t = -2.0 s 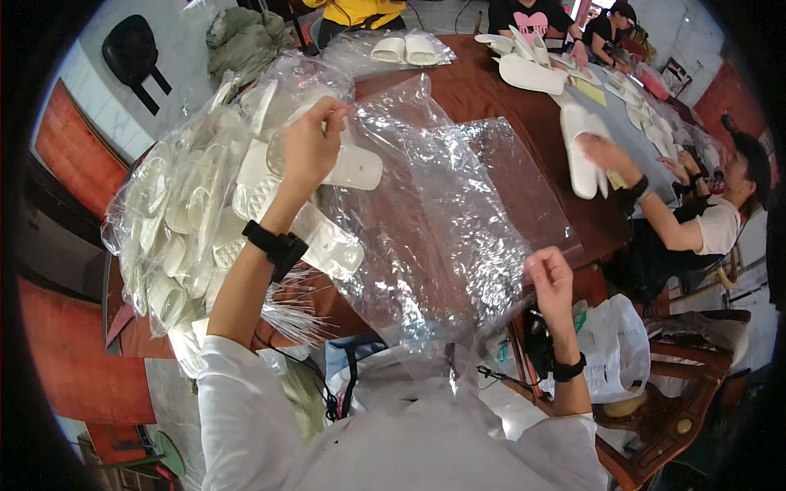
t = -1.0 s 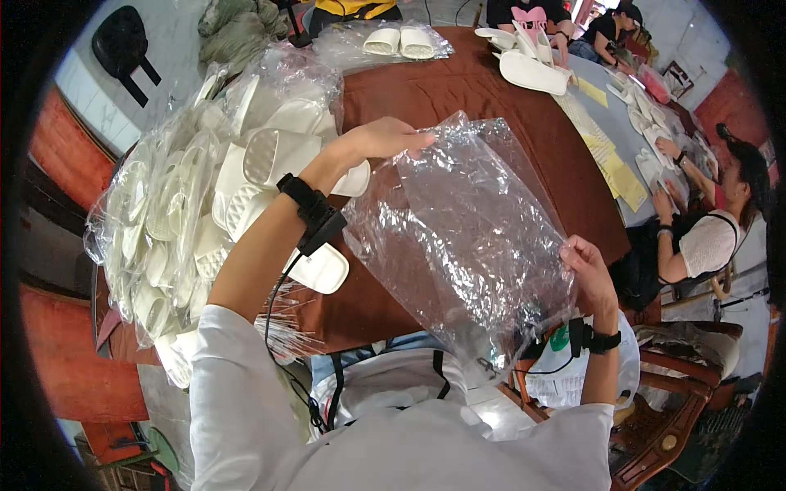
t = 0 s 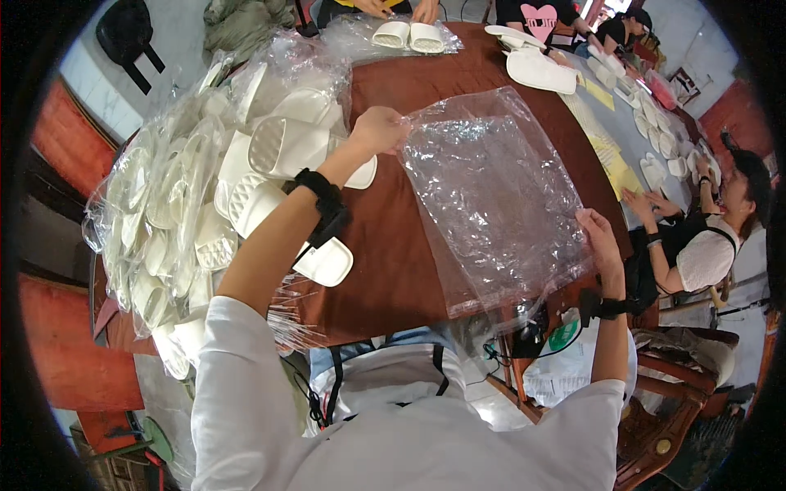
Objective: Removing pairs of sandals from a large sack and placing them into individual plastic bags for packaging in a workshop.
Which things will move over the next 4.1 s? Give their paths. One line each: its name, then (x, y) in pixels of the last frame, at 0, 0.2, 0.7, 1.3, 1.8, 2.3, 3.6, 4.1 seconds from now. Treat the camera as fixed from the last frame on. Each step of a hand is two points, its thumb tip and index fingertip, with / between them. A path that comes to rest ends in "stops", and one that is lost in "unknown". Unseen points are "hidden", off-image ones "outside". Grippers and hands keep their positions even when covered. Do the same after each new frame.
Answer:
white quilted-sole sandal: (280, 226) (280, 226) (280, 226) (280, 226) (280, 226) (280, 226) (299, 234) (325, 299)
white quilted-sole sandal: (307, 151) (307, 151) (307, 151) (307, 151) (307, 151) (307, 151) (305, 152) (353, 231)
left hand: (411, 127)/(406, 130) (404, 128)/(402, 130) (409, 130)/(406, 133) (405, 131)/(401, 135) (405, 129)/(406, 133) (437, 205)/(436, 166) (288, 234)/(257, 196) (317, 296)/(307, 237)
right hand: (582, 212)/(581, 220) (574, 216)/(574, 223) (490, 312)/(515, 288) (503, 298)/(506, 287) (490, 321)/(490, 307) (445, 312)/(447, 297) (321, 167)/(332, 152) (369, 241)/(380, 240)

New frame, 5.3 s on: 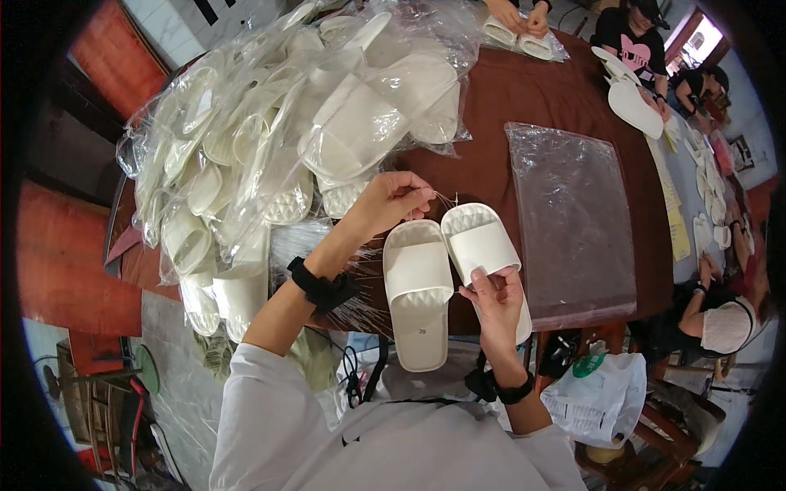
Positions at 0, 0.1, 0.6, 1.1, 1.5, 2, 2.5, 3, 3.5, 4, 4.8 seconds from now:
thin plastic loop tie: (442, 199) (441, 198) (448, 203) (460, 205) (460, 201) (458, 195) (444, 229) (428, 265) (411, 300) (420, 313) (416, 317)
left hand: (430, 191)/(431, 197) (429, 191)/(430, 196) (436, 205)/(433, 205) (450, 208)/(447, 208) (452, 209)/(448, 210) (449, 202)/(450, 203) (419, 228)/(424, 213) (380, 290)/(389, 280) (397, 313)/(398, 300) (407, 315)/(404, 311) (408, 317)/(408, 313)
right hand: (477, 274)/(487, 269) (476, 278)/(486, 270) (491, 317)/(496, 305) (479, 206)/(478, 195) (471, 197)/(471, 194) (483, 214)/(484, 206) (436, 314)/(439, 297) (430, 295)/(431, 290) (430, 309)/(437, 303) (438, 318)/(442, 310) (428, 322)/(430, 320)

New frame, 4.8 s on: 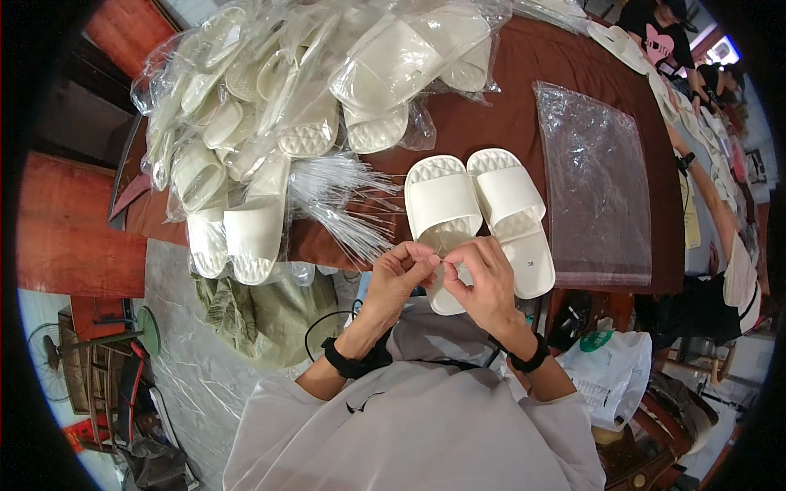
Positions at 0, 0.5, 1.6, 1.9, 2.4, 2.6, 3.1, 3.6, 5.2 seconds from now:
white quilted-sole sandal: (445, 231) (445, 231) (451, 231) (527, 257) (658, 197) (655, 203) (652, 192) stops
white quilted-sole sandal: (513, 218) (513, 218) (514, 213) (589, 210) (682, 203) stops
clear plastic bag: (411, 52) (411, 52) (411, 52) (411, 52) (411, 52) (411, 52) (408, 39) (447, 93) outside
large cream slide sandal: hidden hidden hidden hidden hidden hidden hidden (405, 84) (369, 124)
large cream slide sandal: (405, 59) (405, 59) (405, 59) (405, 59) (405, 59) (405, 59) (410, 56) (491, 116) (447, 105)
left hand: (433, 258)/(432, 256) (428, 259)/(429, 258) (408, 260)/(404, 236) (432, 244)/(432, 231) (458, 253)/(465, 240) (435, 212)/(438, 197) (359, 88)/(362, 91) (481, 177)/(483, 171) unknown
right hand: (453, 266)/(457, 262) (443, 268)/(451, 263) (481, 224)/(495, 224) (571, 248)/(578, 235) (681, 194)/(681, 207) (676, 201)/(681, 206) (559, 226)/(558, 215) (500, 204)/(498, 189) (475, 232)/(475, 224)

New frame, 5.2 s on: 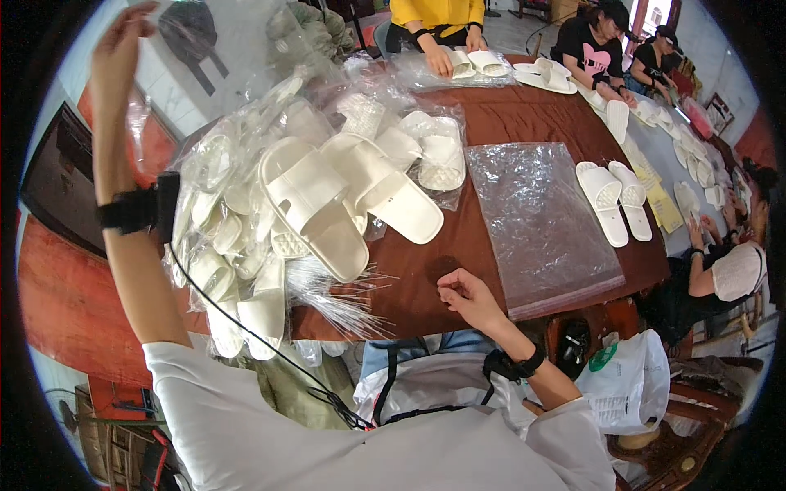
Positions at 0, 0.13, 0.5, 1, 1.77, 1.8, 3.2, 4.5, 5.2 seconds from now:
clear plastic bag: (233, 61) (213, 75) (247, 161) (489, 235) (542, 241) (545, 240) (554, 222) (547, 223) (532, 216)
left hand: (136, 20)/(148, 9) (120, 61)/(133, 37) (99, 66)/(117, 52) (391, 101)/(398, 98) (462, 185)/(456, 186) (461, 185)/(455, 184) (533, 212)/(528, 180) (530, 243)/(522, 190) (525, 250)/(525, 208)
right hand: (442, 292)/(441, 286) (451, 287)/(450, 279) (454, 261)/(452, 231) (587, 260)/(581, 247) (620, 283)/(618, 278) (620, 284)/(618, 277) (608, 224)/(606, 234) (565, 175)/(572, 155) (569, 174)/(572, 157)

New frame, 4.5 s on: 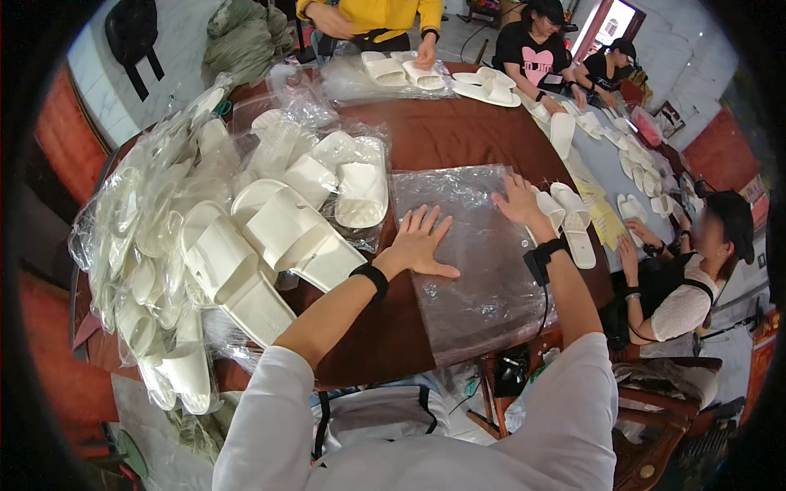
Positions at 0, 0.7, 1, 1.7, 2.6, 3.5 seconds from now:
clear plastic bag: (473, 260) (454, 267) stops
large cream slide sandal: (233, 273) (233, 273) (237, 282) (251, 288) (280, 358) (280, 358)
large cream slide sandal: (298, 236) (298, 236) (298, 236) (300, 247) (346, 314) (346, 314)
left hand: (454, 278)/(446, 217) (446, 311)/(446, 259) (256, 245)/(239, 208) (268, 237)/(255, 220) (350, 347)/(354, 332) (355, 355)/(355, 348)
right hand: (496, 197)/(504, 174) (500, 196)/(504, 177) (430, 254)/(423, 244) (302, 237)/(301, 242) (365, 348)/(364, 342) (377, 353)/(378, 350)

